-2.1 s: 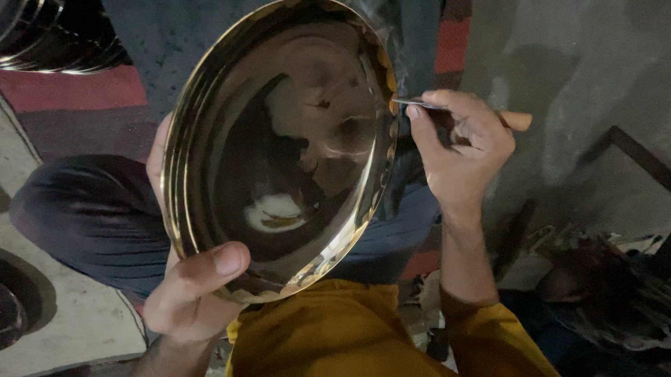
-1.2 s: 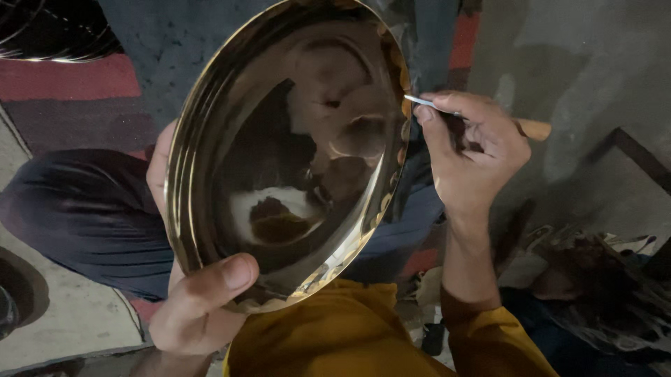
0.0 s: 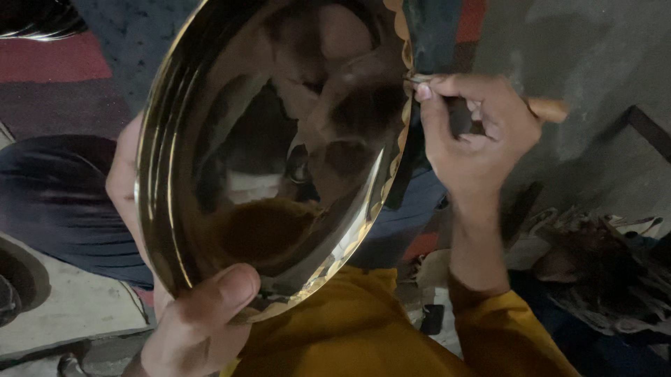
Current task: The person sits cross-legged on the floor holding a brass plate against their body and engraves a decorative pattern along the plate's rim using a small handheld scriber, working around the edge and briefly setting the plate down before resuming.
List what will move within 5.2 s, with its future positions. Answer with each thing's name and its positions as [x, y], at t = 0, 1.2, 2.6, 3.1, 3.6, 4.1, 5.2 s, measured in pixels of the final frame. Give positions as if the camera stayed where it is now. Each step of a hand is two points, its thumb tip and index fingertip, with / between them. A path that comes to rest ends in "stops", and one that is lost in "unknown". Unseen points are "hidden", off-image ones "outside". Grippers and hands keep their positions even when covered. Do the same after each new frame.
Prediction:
round brass plate: [275, 138] [269, 143] [282, 132] [280, 131] [291, 129] [248, 117] [289, 119]
wooden-handled metal scriber: [489, 97] [494, 102] [493, 106] [479, 132] [488, 121] [478, 116] [483, 106]
left hand: [239, 297]/[240, 260] [262, 312]/[206, 240] [268, 282]/[159, 187] [267, 290]/[171, 196] [276, 280]/[184, 189] [241, 321]/[238, 260] [276, 265]/[263, 267]
right hand: [431, 90]/[440, 93] [427, 91]/[443, 87] [426, 103]/[430, 103] [424, 135]/[431, 127] [426, 131]/[432, 125] [421, 107]/[433, 101] [428, 106]/[430, 109]

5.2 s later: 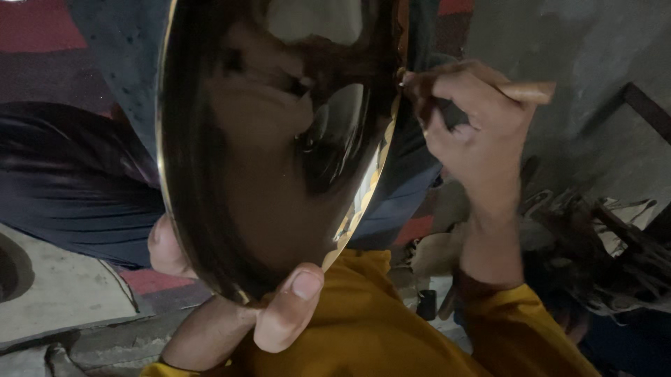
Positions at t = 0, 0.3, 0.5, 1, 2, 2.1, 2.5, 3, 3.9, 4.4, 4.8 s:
round brass plate: [281, 105] [274, 103] [266, 109] [273, 103] [259, 109] [269, 108] [290, 106] [288, 105] [302, 120] [248, 97] [228, 81]
wooden-handled metal scriber: [478, 89] [479, 83] [471, 104] [468, 106] [459, 117] [462, 121] [470, 108] [473, 103] [472, 126] [481, 107] [476, 100]
left hand: [270, 254]/[257, 256] [267, 249]/[256, 250] [262, 248]/[253, 248] [269, 242]/[263, 242] [277, 196]/[281, 190] [271, 210]/[275, 204] [267, 214]/[275, 208] [316, 224]/[324, 206] [336, 252]/[341, 224] [262, 251]/[238, 210] [263, 234]/[235, 220]
right hand: [423, 90]/[425, 93] [432, 96]/[434, 95] [421, 101]/[421, 94] [411, 107]/[421, 104] [406, 103]/[419, 99] [405, 102]/[417, 97] [433, 113]/[437, 105] [431, 116]/[430, 109] [424, 140]/[425, 129] [423, 110]/[426, 102] [418, 84]/[431, 77]

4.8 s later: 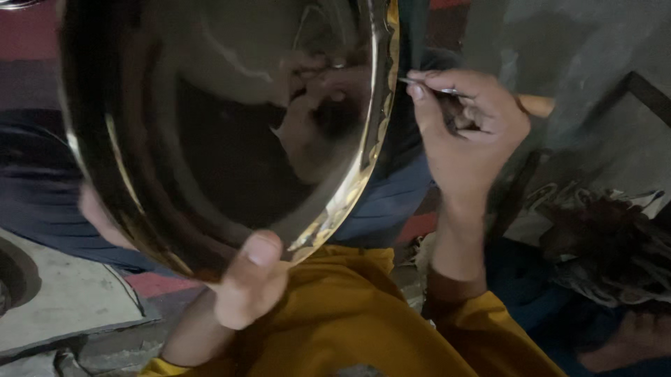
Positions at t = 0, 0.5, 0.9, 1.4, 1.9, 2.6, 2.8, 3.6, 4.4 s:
round brass plate: [229, 86] [264, 115] [268, 117] [267, 120] [280, 117] [294, 116] [280, 117] [281, 115] [281, 104]
wooden-handled metal scriber: [477, 96] [474, 97] [478, 91] [480, 91] [471, 107] [470, 118] [466, 119] [461, 98] [479, 80]
left hand: [267, 237]/[239, 224] [295, 258]/[280, 245] [288, 252]/[273, 238] [287, 250]/[272, 238] [297, 229]/[282, 215] [309, 228]/[298, 214] [306, 230]/[297, 216] [321, 212]/[309, 190] [284, 233]/[270, 200]
right hand: [418, 82]/[431, 75] [420, 81]/[425, 81] [424, 83]/[423, 81] [424, 87]/[426, 88] [425, 120]/[432, 112] [418, 115]/[419, 109] [414, 117]/[418, 108] [421, 122]/[412, 112] [424, 69]/[432, 60]

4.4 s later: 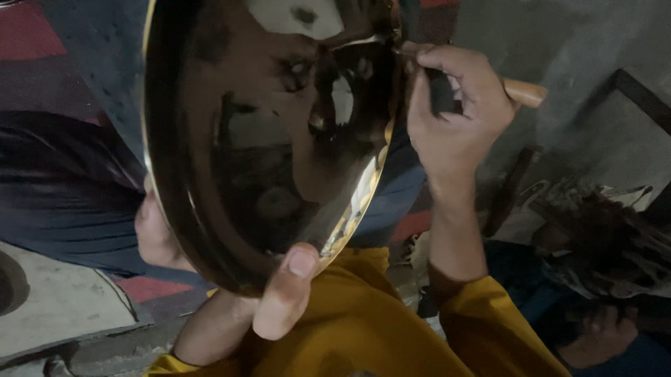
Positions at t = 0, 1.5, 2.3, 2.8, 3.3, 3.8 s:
round brass plate: [273, 101] [287, 106] [295, 100] [299, 101] [314, 98] [274, 93]
wooden-handled metal scriber: [472, 75] [473, 87] [477, 78] [469, 99] [473, 93] [476, 70]
left hand: [278, 231]/[264, 199] [275, 219]/[249, 201] [274, 222]/[251, 209] [278, 220]/[255, 210] [285, 223]/[264, 218] [215, 194]/[166, 120]
right hand: [417, 64]/[425, 56] [424, 81]/[434, 76] [428, 87]/[428, 85] [423, 112]/[426, 90] [427, 107]/[440, 109] [429, 75]/[432, 68]

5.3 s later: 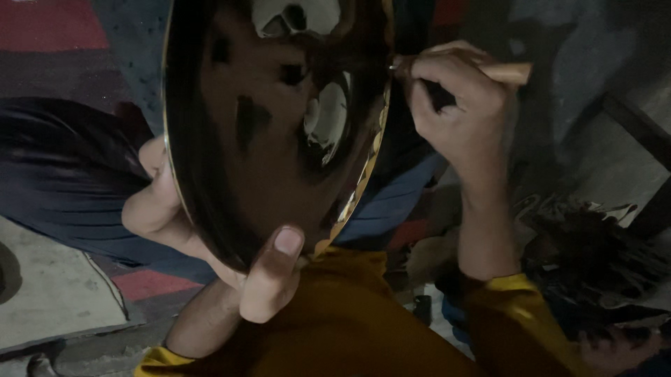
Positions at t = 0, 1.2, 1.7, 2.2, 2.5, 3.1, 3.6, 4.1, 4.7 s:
round brass plate: [278, 96] [283, 102] [285, 100] [282, 108] [289, 109] [288, 112] [280, 118] [294, 116] [251, 116]
wooden-handled metal scriber: [461, 70] [449, 96] [451, 94] [449, 122] [450, 118] [452, 114] [448, 124] [450, 115] [485, 95]
left hand: [308, 246]/[248, 200] [334, 182]/[253, 99] [332, 235]/[277, 190] [329, 240]/[275, 192] [326, 249]/[277, 205] [322, 252]/[276, 207] [337, 258]/[299, 216] [334, 258]/[300, 216] [208, 202]/[150, 123]
right hand: [418, 72]/[413, 67] [404, 100]/[402, 92] [413, 105]/[409, 97] [404, 118]/[404, 103] [406, 124]/[406, 110] [411, 126]/[404, 122] [399, 123]/[400, 107] [402, 130]/[398, 116] [427, 95]/[431, 89]

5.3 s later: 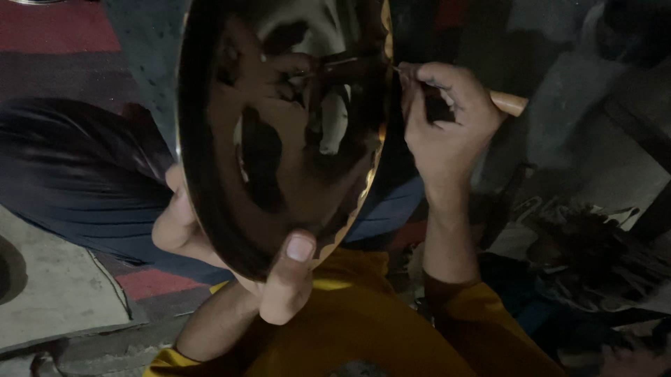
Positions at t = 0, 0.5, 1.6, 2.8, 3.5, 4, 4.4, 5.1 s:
round brass plate: [283, 107] [288, 110] [299, 103] [314, 110] [303, 119] [311, 126] [272, 135] [275, 97]
wooden-handled metal scriber: [461, 89] [459, 91] [466, 86] [467, 102] [459, 123] [464, 122] [473, 110] [462, 78]
left hand: [297, 239]/[307, 235] [308, 262]/[324, 237] [311, 226]/[309, 225] [323, 224]/[338, 262] [330, 239]/[338, 260] [323, 219]/[333, 278] [294, 246]/[238, 262] [293, 229]/[290, 236]
right hand: [413, 82]/[419, 72] [410, 80]/[416, 71] [421, 88]/[420, 85] [431, 117]/[432, 110] [415, 135]/[419, 119] [425, 138]/[421, 127] [420, 123]/[422, 117] [413, 72]/[418, 63]

